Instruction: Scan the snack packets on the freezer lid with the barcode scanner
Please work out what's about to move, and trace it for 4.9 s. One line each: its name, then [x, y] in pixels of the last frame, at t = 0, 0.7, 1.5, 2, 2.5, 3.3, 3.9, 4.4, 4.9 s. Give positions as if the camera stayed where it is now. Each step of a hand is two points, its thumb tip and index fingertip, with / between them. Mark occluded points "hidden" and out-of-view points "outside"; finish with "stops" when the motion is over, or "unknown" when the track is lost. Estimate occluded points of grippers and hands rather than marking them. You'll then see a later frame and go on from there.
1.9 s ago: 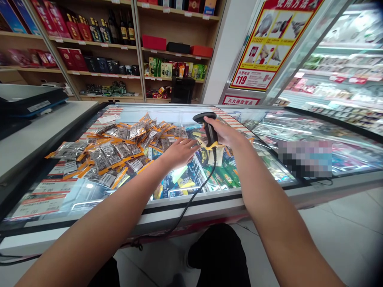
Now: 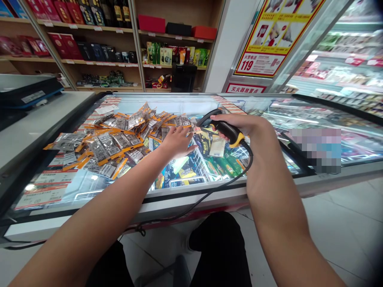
black and yellow barcode scanner: [221, 126] [221, 125] [221, 125] [212, 128] [217, 127] [216, 144] [218, 146] [234, 138] [212, 126]
orange-edged snack packet: hidden hidden hidden hidden hidden hidden hidden [174, 122] [193, 130]
left hand: [197, 145]/[193, 133] [197, 145]/[192, 133] [197, 145]/[194, 133] [197, 145]/[193, 134] [196, 145]/[193, 133] [196, 144]/[192, 137] [194, 142]/[191, 135] [192, 141]/[180, 131] [197, 148]/[197, 136]
right hand: [208, 118]/[212, 126] [208, 117]/[212, 128] [207, 117]/[213, 127] [198, 123]/[207, 131] [202, 119]/[212, 131] [208, 142]/[211, 147] [208, 144]/[213, 148] [229, 130]/[230, 138] [208, 120]/[208, 126]

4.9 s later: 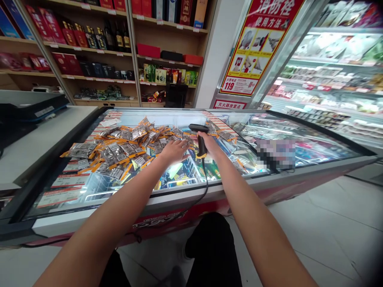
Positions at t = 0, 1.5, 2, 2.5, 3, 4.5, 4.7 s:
black and yellow barcode scanner: [200, 137] hidden [207, 134] [212, 139] [211, 150] [207, 129] [208, 141]
orange-edged snack packet: hidden [172, 136] [186, 138] [184, 138] [187, 137] hidden hidden
left hand: [189, 155]/[190, 145] [188, 151]/[179, 143] [191, 154]/[191, 146] [191, 154]/[191, 146] [192, 154]/[192, 146] stops

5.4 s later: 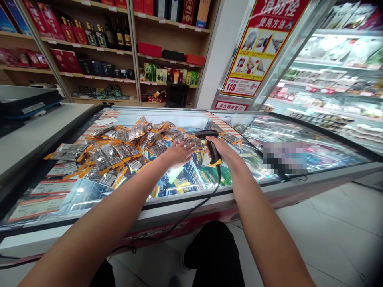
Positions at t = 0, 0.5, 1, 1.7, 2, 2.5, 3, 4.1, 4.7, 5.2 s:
black and yellow barcode scanner: [211, 143] [209, 144] [212, 141] [215, 136] [222, 145] [221, 147] [218, 145] [217, 137] [216, 134] [216, 147]
orange-edged snack packet: hidden hidden [179, 138] [193, 141] [192, 141] [191, 139] [186, 137] hidden hidden hidden
left hand: [192, 158]/[199, 150] [192, 158]/[199, 150] [191, 156]/[189, 144] [196, 161]/[200, 150] [196, 161]/[198, 151] [196, 159]/[194, 146] [196, 159]/[191, 143] [196, 160]/[198, 148] [207, 163]/[202, 149] [204, 158]/[194, 143]

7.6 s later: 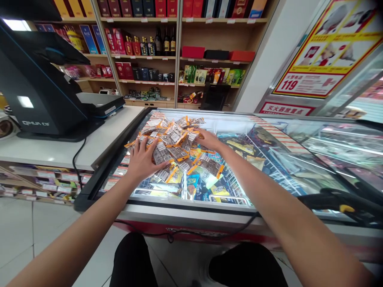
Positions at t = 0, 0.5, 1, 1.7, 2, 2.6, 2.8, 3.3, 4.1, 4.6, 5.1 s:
black and yellow barcode scanner: [332, 203] [332, 203] [332, 203] [332, 203] [332, 203] [332, 203] [332, 203] [332, 203] [341, 204] [230, 156] [145, 172]
pile of orange-edged snack packets: [171, 147] [172, 144] [169, 144] [172, 160] stops
left hand: [167, 162]/[157, 139] [165, 162]/[164, 143] [165, 161]/[164, 144] [148, 148]/[115, 118] [170, 165]/[132, 119] [137, 160]/[150, 174] [115, 152]/[133, 184] [138, 162]/[150, 195] [339, 209]/[314, 196] [239, 166]/[228, 156] [141, 177]/[153, 171]

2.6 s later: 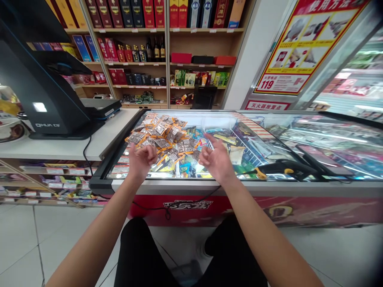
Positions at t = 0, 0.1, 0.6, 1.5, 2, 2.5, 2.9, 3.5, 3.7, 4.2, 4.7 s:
black and yellow barcode scanner: [276, 167] [276, 167] [276, 167] [287, 168] [202, 135] [145, 151] [150, 156] [156, 157] [150, 153] [161, 137] [166, 135]
orange-edged snack packet: hidden hidden hidden hidden hidden hidden [190, 130] [178, 133] [190, 126] hidden hidden
left hand: [139, 140]/[149, 153] [123, 137]/[137, 160] [140, 143]/[150, 168] [285, 171]/[272, 166] [208, 141]/[204, 137] [143, 152]/[151, 153] [145, 156]/[155, 160] [153, 157]/[160, 164] [145, 151]/[155, 158] [158, 130]/[167, 142] [163, 132]/[172, 141]
right hand: [215, 140]/[207, 139] [240, 133]/[224, 154] [267, 140]/[245, 163] [311, 178]/[303, 185] [269, 160]/[266, 165] unknown

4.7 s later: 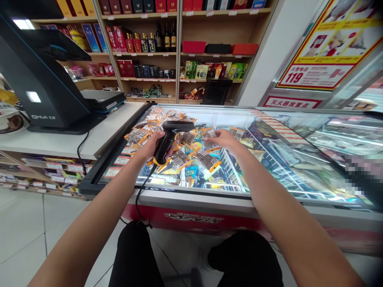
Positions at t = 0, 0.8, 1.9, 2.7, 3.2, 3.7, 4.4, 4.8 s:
black and yellow barcode scanner: [170, 136] [169, 136] [178, 146] [164, 132] [167, 133] [171, 138] [167, 134] [165, 131]
orange-edged snack packet: [208, 136] [225, 127] hidden hidden hidden hidden hidden hidden
orange-edged snack packet: [208, 162] [208, 162] [213, 132] [234, 135] [231, 135] hidden hidden hidden
orange-edged snack packet: hidden hidden hidden [176, 161] [179, 159] [207, 129] [214, 132] [219, 137]
left hand: [165, 132]/[177, 142] [164, 134]/[174, 141] [176, 145]/[177, 155] [159, 129]/[172, 135] [162, 130]/[173, 138] [167, 137]/[176, 142] [162, 133]/[173, 138] [161, 130]/[169, 137]
right hand: [204, 139]/[209, 136] [218, 129]/[227, 125] [209, 124]/[217, 124] [222, 131]/[235, 124] [177, 160]/[181, 155] [206, 131]/[210, 131] [213, 129]/[218, 130] [188, 133]/[194, 137]

